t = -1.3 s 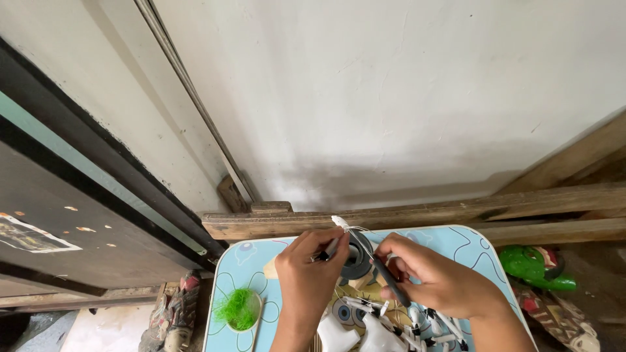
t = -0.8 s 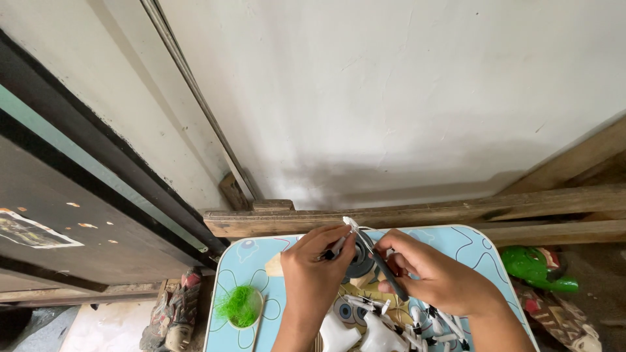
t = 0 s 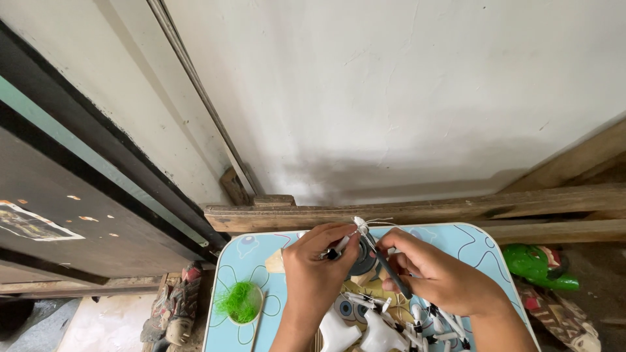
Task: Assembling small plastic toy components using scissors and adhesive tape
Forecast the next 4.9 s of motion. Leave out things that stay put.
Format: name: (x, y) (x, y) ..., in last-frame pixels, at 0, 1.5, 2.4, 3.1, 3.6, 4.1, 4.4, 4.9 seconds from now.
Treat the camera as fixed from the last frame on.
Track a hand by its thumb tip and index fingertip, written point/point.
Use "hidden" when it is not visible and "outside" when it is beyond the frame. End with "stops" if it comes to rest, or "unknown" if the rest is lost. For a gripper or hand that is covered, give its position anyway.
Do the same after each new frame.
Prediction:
black-handled scissors: (385, 265) (389, 269) (451, 227) (414, 254) (408, 259) (403, 262) (409, 256) (410, 258)
white jointed toy arm with black bands: (352, 236) (359, 236) (368, 235) (377, 243) (377, 244) (379, 244) (377, 245) (372, 245)
left hand: (355, 241)/(353, 228) (354, 245)/(355, 235) (362, 254)/(359, 245) (370, 264)/(372, 253) (372, 264)/(373, 256) (372, 265)/(371, 255) (371, 263)/(370, 254) (366, 261)/(366, 251)
right hand: (389, 283)/(379, 264) (387, 286)/(378, 265) (419, 256)/(432, 215) (386, 272)/(401, 247) (384, 272)/(395, 247) (383, 269)/(394, 247) (388, 270)/(397, 250) (389, 275)/(399, 253)

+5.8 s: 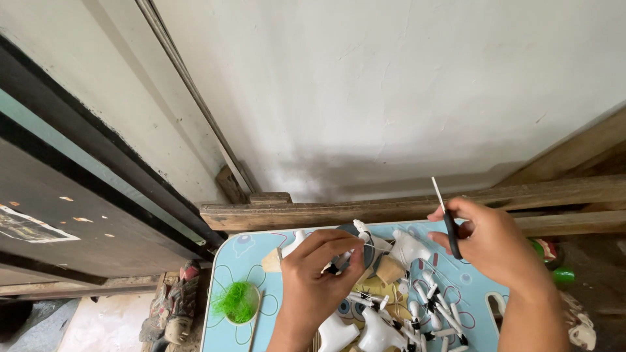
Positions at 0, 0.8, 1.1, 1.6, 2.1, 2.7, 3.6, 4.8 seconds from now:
black-handled scissors: (448, 219) (396, 281) (391, 277) (391, 277) (389, 277) (392, 277) (400, 284) (397, 282)
white jointed toy arm with black bands: (362, 240) (358, 234) (361, 233) (363, 235) (363, 237) (364, 237) (368, 251) (372, 260)
left hand: (359, 252)/(360, 242) (351, 246)/(348, 236) (355, 248)/(352, 239) (360, 252)/(357, 242) (360, 253)/(359, 243) (360, 255)/(361, 244) (362, 259)/(370, 239) (366, 270)/(372, 245)
right hand: (434, 243)/(437, 224) (382, 338)/(394, 281) (374, 328)/(389, 274) (370, 319)/(386, 273) (370, 319)/(387, 273) (374, 319)/(393, 277) (391, 321)/(398, 279) (395, 331)/(395, 284)

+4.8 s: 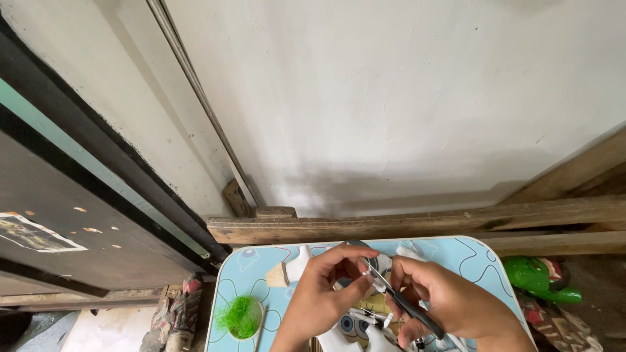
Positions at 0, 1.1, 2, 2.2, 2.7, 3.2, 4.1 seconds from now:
black-handled scissors: (399, 297) (407, 301) (418, 283) (419, 260) (428, 264) (418, 281) (414, 281)
white jointed toy arm with black bands: (375, 275) (378, 290) (378, 291) (383, 294) (389, 290) (385, 286) (373, 283)
left hand: (369, 284)/(375, 260) (370, 283)/(374, 281) (369, 284)/(377, 274) (369, 284)/(377, 260) (375, 284)/(375, 264) (382, 289)/(381, 277) (381, 291)/(383, 281)
right hand: (398, 347)/(398, 300) (403, 344)/(405, 300) (415, 327)/(409, 282) (406, 291)/(414, 256) (405, 289)/(414, 255) (395, 296)/(407, 268) (389, 293)/(405, 265)

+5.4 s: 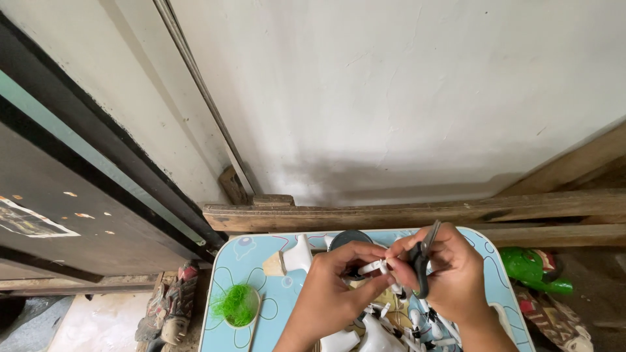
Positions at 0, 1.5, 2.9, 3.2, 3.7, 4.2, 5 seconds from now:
black-handled scissors: (422, 258) (443, 249) stops
white jointed toy arm with black bands: (374, 267) (363, 267) (400, 263) (396, 263) (391, 259) (389, 264) (388, 273)
left hand: (389, 282)/(388, 262) (380, 275)/(370, 262) (390, 284)/(390, 263) (388, 277)/(383, 272) (380, 270)/(375, 262) (381, 275)/(387, 263) (378, 282)/(385, 273)
right hand: (394, 271)/(416, 242) (441, 275)/(449, 244) (403, 279)/(404, 269) (406, 280)/(402, 266) (401, 275)/(398, 258) (402, 279)/(388, 260) (400, 276)/(386, 261)

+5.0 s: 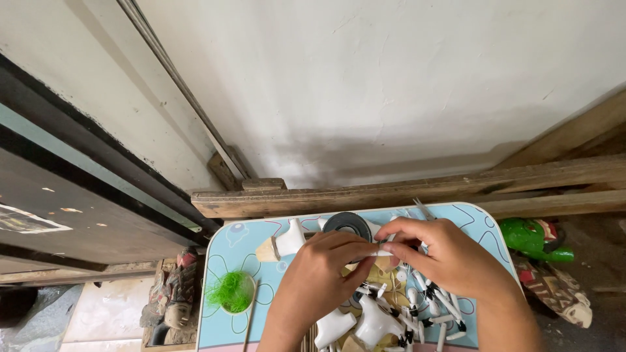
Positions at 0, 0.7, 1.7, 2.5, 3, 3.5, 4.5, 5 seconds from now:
white jointed toy arm with black bands: (379, 251) (373, 254) (376, 252) (369, 252) (376, 249) (368, 250) (343, 241) (334, 236)
left hand: (369, 262)/(375, 252) (369, 267)/(370, 254) (373, 258)/(376, 234) (367, 260)/(373, 224) (365, 258)/(370, 237) (356, 258)/(376, 232) (353, 259)/(338, 221) (343, 251)/(333, 227)
right hand: (392, 254)/(378, 240) (386, 263)/(375, 247) (393, 265)/(377, 246) (385, 260)/(371, 259) (384, 260)/(369, 246) (381, 262)/(374, 252) (374, 270)/(357, 256) (350, 317)/(347, 295)

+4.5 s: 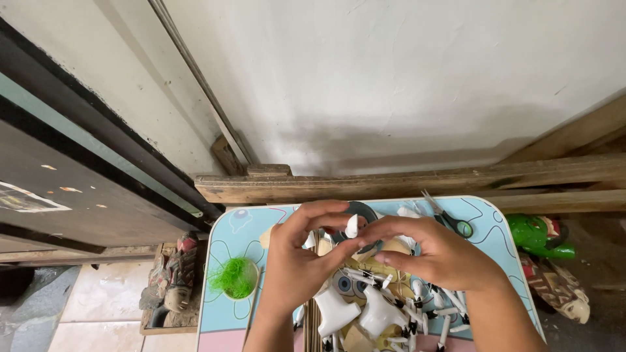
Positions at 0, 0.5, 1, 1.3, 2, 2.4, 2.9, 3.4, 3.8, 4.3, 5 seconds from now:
white jointed toy arm with black bands: (350, 230) (341, 224) (340, 222) (339, 222) (345, 224) (357, 232) (370, 235) (374, 238) (373, 233) (372, 235) (367, 237)
white toy torso with tan base: (335, 309) (335, 309) (332, 310) (329, 315) (377, 308) (414, 248) (407, 248) (406, 248) (404, 247) (404, 249) (398, 246)
left hand: (360, 248)/(345, 209) (350, 240)/(341, 215) (350, 238)/(339, 214) (348, 238)/(337, 212) (358, 243)/(354, 205) (366, 253)/(365, 219) (379, 256)/(375, 222) (386, 258)/(382, 223) (379, 244)/(378, 218) (377, 243)/(376, 224) (373, 240)/(369, 224)
right hand: (380, 260)/(363, 245) (352, 306)/(350, 285) (364, 317)/(327, 294) (350, 326)/(312, 306) (405, 329)/(358, 303) (432, 263)/(412, 223) (423, 263)/(409, 221) (421, 261)/(407, 222) (416, 261)/(406, 221) (418, 263)/(405, 225) (408, 255)/(393, 229)

